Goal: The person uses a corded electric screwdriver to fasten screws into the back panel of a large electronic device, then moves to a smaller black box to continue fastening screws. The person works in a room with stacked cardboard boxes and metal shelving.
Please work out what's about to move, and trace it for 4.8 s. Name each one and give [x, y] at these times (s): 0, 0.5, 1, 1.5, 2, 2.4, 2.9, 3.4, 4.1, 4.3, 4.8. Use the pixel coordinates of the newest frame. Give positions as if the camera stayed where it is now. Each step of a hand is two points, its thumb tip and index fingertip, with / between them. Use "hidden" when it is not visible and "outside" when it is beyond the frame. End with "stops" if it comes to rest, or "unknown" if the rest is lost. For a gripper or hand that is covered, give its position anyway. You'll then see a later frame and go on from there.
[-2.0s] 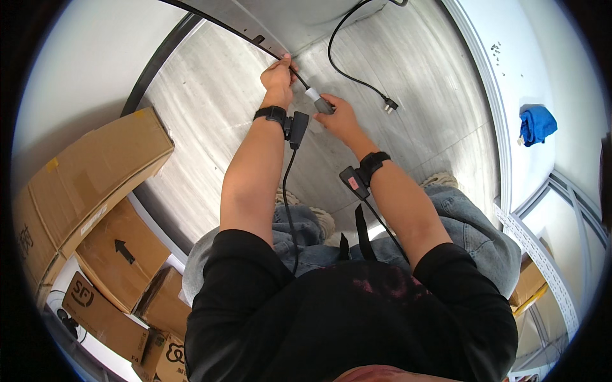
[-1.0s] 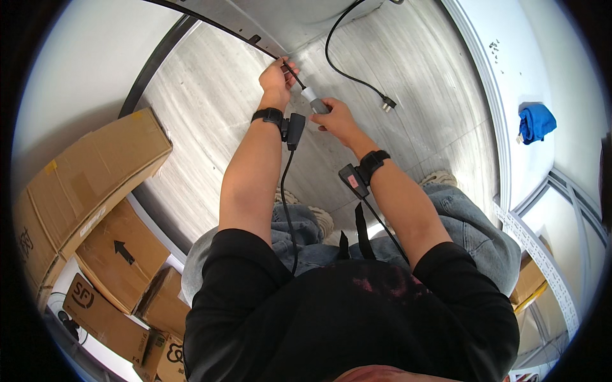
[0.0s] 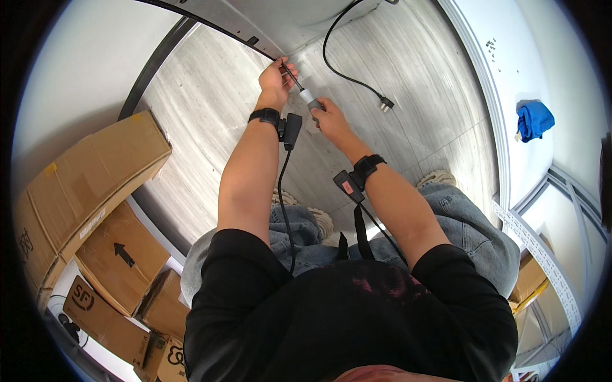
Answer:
gray-handled screwdriver: [307, 96] [309, 99] [366, 89] [431, 94] [440, 97] [414, 81] [360, 58] [384, 51] [389, 46] stops
left hand: [279, 60]/[287, 59] [281, 63]/[288, 61] [342, 38]/[348, 38] [467, 29]/[465, 28] [471, 36]/[471, 32] [410, 40]/[407, 35] [340, 19]/[340, 19] [358, 16]/[361, 16] [366, 15]/[364, 14] stops
right hand: [309, 113]/[315, 104] [308, 122]/[316, 107] [365, 109]/[366, 94] [427, 109]/[426, 97] [434, 110]/[434, 100] [407, 98]/[408, 89] [368, 79]/[366, 68] [399, 64]/[392, 66] [410, 61]/[399, 66] [408, 63]/[397, 69] [405, 62]/[402, 62]

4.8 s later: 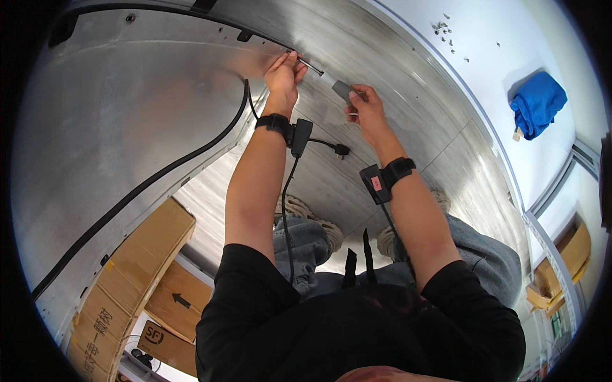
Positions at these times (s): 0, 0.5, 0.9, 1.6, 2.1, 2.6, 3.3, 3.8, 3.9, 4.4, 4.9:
gray-handled screwdriver: [330, 80] [330, 80] [332, 79] [333, 81] [329, 84] [329, 83] [329, 82] [331, 83] [335, 85] [382, 82] [404, 114]
left hand: [294, 53]/[293, 53] [294, 55]/[292, 53] [298, 55]/[292, 55] [297, 53]/[294, 53] [297, 53]/[294, 52] [297, 53]/[294, 52] [296, 51]/[296, 53] [292, 52]/[293, 54] [294, 53]/[296, 53] [345, 25]/[353, 25] [421, 20]/[424, 15]
right hand: [351, 92]/[352, 88] [342, 92]/[345, 87] [341, 92]/[346, 78] [340, 90]/[343, 80] [333, 101]/[343, 89] [335, 94]/[340, 89] [339, 96]/[344, 87] [339, 103]/[346, 88] [342, 104]/[348, 89] [390, 104]/[389, 92] [406, 135]/[408, 124]

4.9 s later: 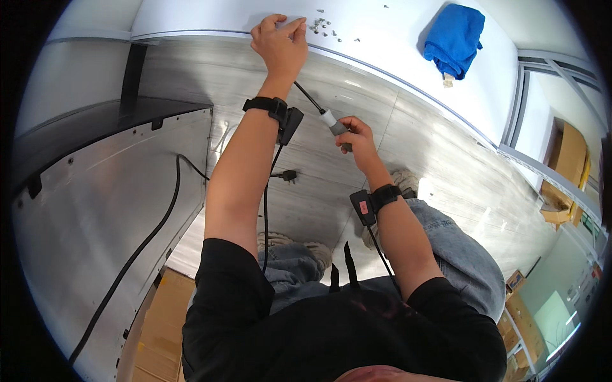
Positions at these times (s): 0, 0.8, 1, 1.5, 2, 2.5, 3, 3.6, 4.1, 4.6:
gray-handled screwdriver: [329, 118] [284, 135] [260, 158] [248, 154] [248, 153] [250, 145] stops
left hand: [302, 26]/[303, 20] [236, 111]/[233, 104] [221, 141]/[221, 137] [219, 134]/[222, 131] [218, 135]/[220, 132] [223, 132]/[222, 134] stops
right hand: [339, 137]/[337, 126] [288, 152]/[292, 141] [267, 169]/[270, 162] [258, 161]/[261, 155] [261, 155]/[261, 155] [261, 156]/[266, 141] [269, 153]/[271, 137] [264, 157]/[268, 140] stops

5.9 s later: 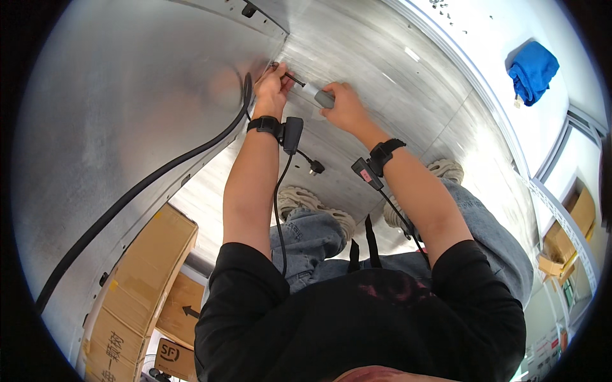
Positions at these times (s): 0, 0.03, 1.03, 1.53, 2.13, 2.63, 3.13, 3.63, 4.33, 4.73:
gray-handled screwdriver: [310, 90] [309, 90] [311, 91] [316, 94] [406, 78] [420, 89] [382, 88] [300, 124] [285, 135] [284, 134]
left hand: [284, 65]/[283, 64] [282, 65]/[281, 64] [275, 63]/[279, 64] [279, 63]/[285, 63] [371, 11]/[376, 13] outside [356, 23]/[350, 9] [262, 102]/[263, 100] [253, 113]/[254, 113] [252, 113]/[253, 113]
right hand: [324, 104]/[330, 85] [321, 107]/[327, 89] [320, 111]/[326, 93] [326, 114]/[331, 96] [409, 103]/[413, 90] [420, 112]/[425, 102] [387, 110]/[388, 100] [314, 136]/[316, 125] [299, 142]/[298, 137] [302, 136]/[296, 143]

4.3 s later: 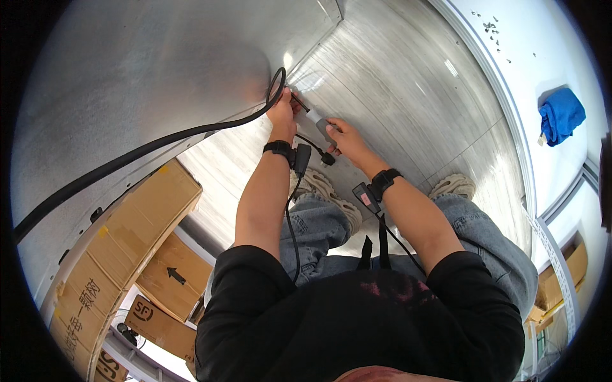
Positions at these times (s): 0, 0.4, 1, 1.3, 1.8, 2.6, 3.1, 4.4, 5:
right hand: [328, 126]/[327, 122] [331, 121]/[324, 127] [324, 130]/[329, 121] [326, 132]/[332, 112] [323, 137]/[330, 117] [319, 140]/[321, 120] [320, 140]/[322, 123] [324, 141]/[330, 121] [336, 131]/[337, 117]

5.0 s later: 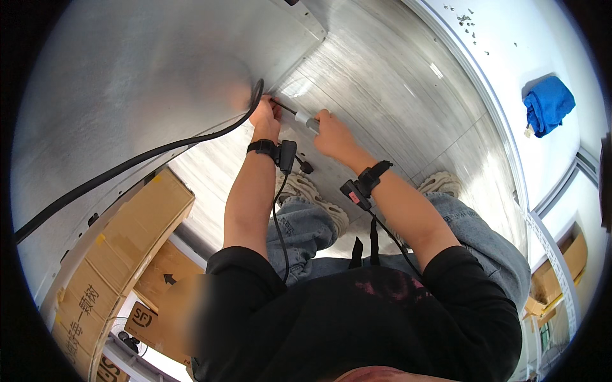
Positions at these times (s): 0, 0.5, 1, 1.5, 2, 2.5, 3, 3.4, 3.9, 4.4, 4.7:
gray-handled screwdriver: [302, 118] [298, 130] [329, 101] outside outside outside outside outside [524, 22] hidden hidden
silver metal back panel: [142, 91] [142, 91] [142, 91] [129, 86] [107, 93] [106, 106] [140, 68] [179, 10] outside hidden hidden
left hand: [268, 95]/[272, 99] [267, 95]/[271, 98] [270, 99]/[274, 101] [279, 104]/[284, 106] [283, 104]/[288, 110] [302, 103]/[310, 110] [334, 106]/[335, 111] [352, 100]/[350, 101] [361, 88]/[364, 100] [361, 75]/[369, 87] [346, 37]/[360, 37]
right hand: [319, 134]/[321, 121] [313, 147]/[314, 131] [328, 122]/[335, 111] outside outside outside outside outside outside/[502, 6] unknown

